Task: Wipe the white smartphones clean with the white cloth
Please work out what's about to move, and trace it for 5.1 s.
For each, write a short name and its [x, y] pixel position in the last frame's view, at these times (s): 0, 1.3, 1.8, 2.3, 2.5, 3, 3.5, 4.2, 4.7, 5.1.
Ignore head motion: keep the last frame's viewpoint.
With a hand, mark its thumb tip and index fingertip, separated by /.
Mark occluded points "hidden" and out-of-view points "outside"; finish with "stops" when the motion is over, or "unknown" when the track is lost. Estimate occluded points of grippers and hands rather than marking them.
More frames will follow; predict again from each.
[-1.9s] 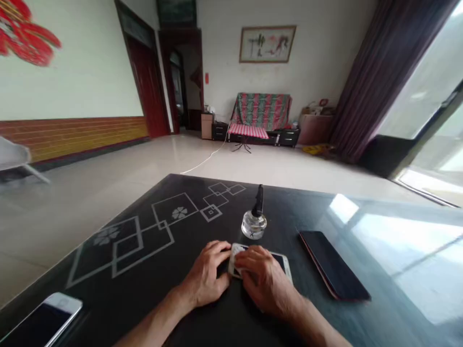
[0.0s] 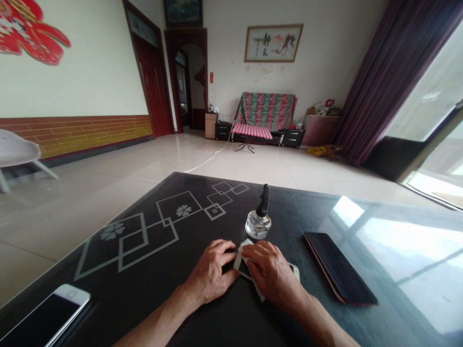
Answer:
white cloth: [255, 272] [249, 284] [263, 273] [269, 290] [276, 280] [254, 270] [278, 277] [265, 274] [266, 276] [272, 269]
right hand: [250, 260]/[241, 257] [252, 277]/[238, 284] [262, 262]/[253, 267] [264, 270]/[251, 274] [272, 260]/[261, 263] [260, 283]/[248, 287] [274, 260]/[265, 264] [277, 292]/[257, 288] [278, 291]/[258, 284] [279, 279]/[265, 275]

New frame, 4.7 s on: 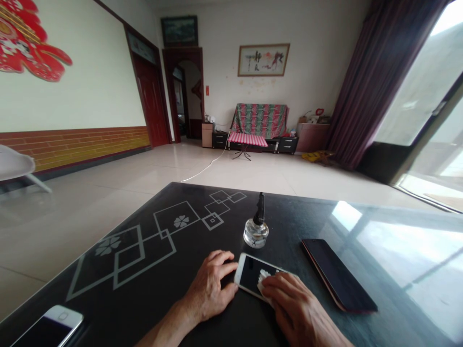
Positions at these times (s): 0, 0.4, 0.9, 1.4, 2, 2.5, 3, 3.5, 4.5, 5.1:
white smartphone: [267, 280] [268, 279] [267, 280] [269, 279] [268, 280] [269, 280] [269, 282] [269, 281] [262, 274] [261, 272]
white cloth: [265, 287] [271, 279] [280, 292] [280, 310] [288, 297] [296, 328] [294, 298] [294, 308] [289, 307] [295, 330]
right hand: [278, 302]/[258, 296] [279, 289]/[264, 286] [285, 285]/[271, 284] [284, 301]/[268, 302] [283, 278]/[274, 276] [291, 298]/[285, 310] [289, 277]/[278, 279] [293, 285]/[286, 293] [284, 282]/[273, 281] [286, 302]/[279, 316]

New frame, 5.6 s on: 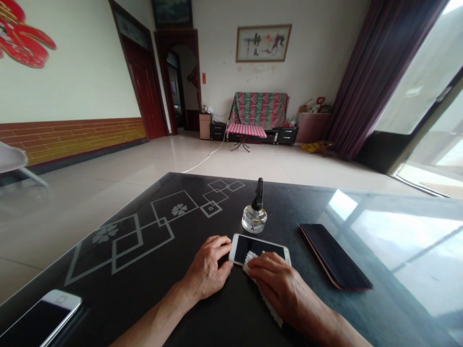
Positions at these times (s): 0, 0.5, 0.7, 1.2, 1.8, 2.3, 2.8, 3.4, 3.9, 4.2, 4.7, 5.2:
white cloth: [260, 289] [298, 306] [302, 303] [258, 283] [293, 285] [268, 251] [269, 267] [269, 252] [259, 252] [245, 254] [252, 255] [256, 252]
right hand: [258, 277]/[244, 277] [288, 280]/[283, 293] [288, 275]/[283, 288] [259, 274]/[245, 274] [292, 262]/[279, 264] [275, 261]/[259, 254] [273, 268]/[265, 261] [278, 256]/[269, 254] [272, 260]/[259, 255] [259, 262]/[245, 257] [263, 262]/[252, 259] [270, 258]/[257, 255]

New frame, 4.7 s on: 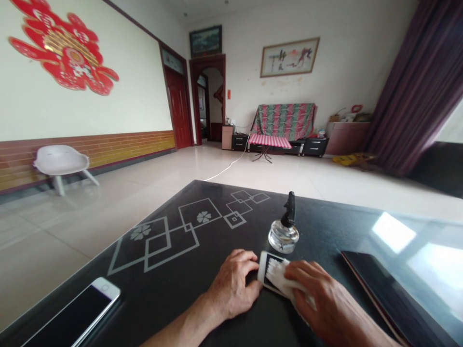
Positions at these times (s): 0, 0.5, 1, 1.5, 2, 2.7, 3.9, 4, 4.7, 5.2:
white smartphone: [292, 280] [292, 283] [292, 281] [293, 280] [291, 278] [290, 279] [298, 274] [297, 274] [296, 286] [294, 292]
white cloth: [282, 279] [286, 276] [272, 274] [287, 296] [277, 285] [275, 276] [296, 300] [297, 300] [297, 289] [299, 288]
left hand: [259, 285]/[265, 273] [258, 286]/[266, 275] [259, 283]/[265, 275] [258, 284]/[265, 274] [258, 283]/[265, 273] [254, 282]/[263, 273] [258, 286]/[268, 269] [258, 287]/[269, 270] [260, 292]/[265, 285] [260, 300]/[268, 263]
right hand: [296, 290]/[281, 283] [304, 286]/[288, 280] [286, 284]/[269, 274] [299, 293]/[280, 288] [291, 287]/[274, 282] [286, 276]/[275, 273] [295, 283]/[286, 283] [296, 282]/[288, 283] [299, 276]/[294, 277] [300, 276]/[296, 280]

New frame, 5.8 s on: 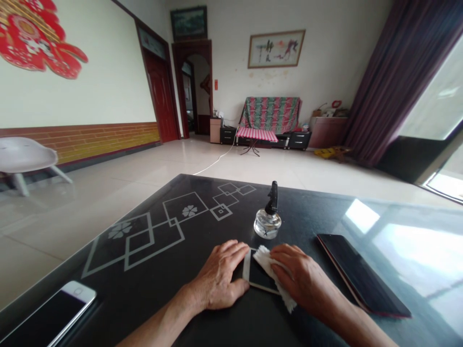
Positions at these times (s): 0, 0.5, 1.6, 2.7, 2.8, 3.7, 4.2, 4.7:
white cloth: [273, 273] [289, 277] [308, 283] [330, 315] [330, 316] [295, 296] [288, 271] [268, 265]
right hand: [274, 262]/[268, 265] [286, 262]/[287, 271] [306, 265]/[301, 269] [323, 288]/[309, 285] [322, 290]/[309, 288] [292, 279]/[281, 284] [293, 264]/[282, 267] [275, 266]/[265, 265]

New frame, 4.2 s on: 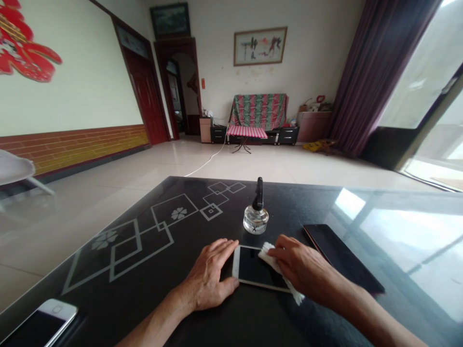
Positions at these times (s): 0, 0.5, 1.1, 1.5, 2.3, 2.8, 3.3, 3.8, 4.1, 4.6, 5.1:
white smartphone: [264, 269] [265, 268] [266, 267] [264, 268] [262, 268] [263, 268] [267, 264] [268, 254] [268, 249] [268, 253] [262, 248]
white cloth: [276, 264] [257, 261] [252, 268] [280, 276] [282, 271] [283, 274] [298, 261] [298, 246] [296, 242] [299, 248] [289, 246]
left hand: [231, 280]/[238, 242] [230, 281]/[238, 242] [232, 280]/[238, 239] [234, 280]/[239, 240] [232, 281]/[238, 239] [232, 285]/[242, 239] [235, 274]/[241, 242] [238, 251]/[242, 245] [236, 246]/[239, 238] stops
right hand: [280, 257]/[270, 261] [263, 260]/[254, 261] [263, 269]/[250, 265] [288, 276]/[276, 268] [291, 272]/[281, 261] [290, 271]/[281, 264] [308, 254]/[295, 247] [308, 244]/[295, 236] [307, 240]/[293, 235] [310, 247]/[298, 236] [300, 245]/[292, 234]

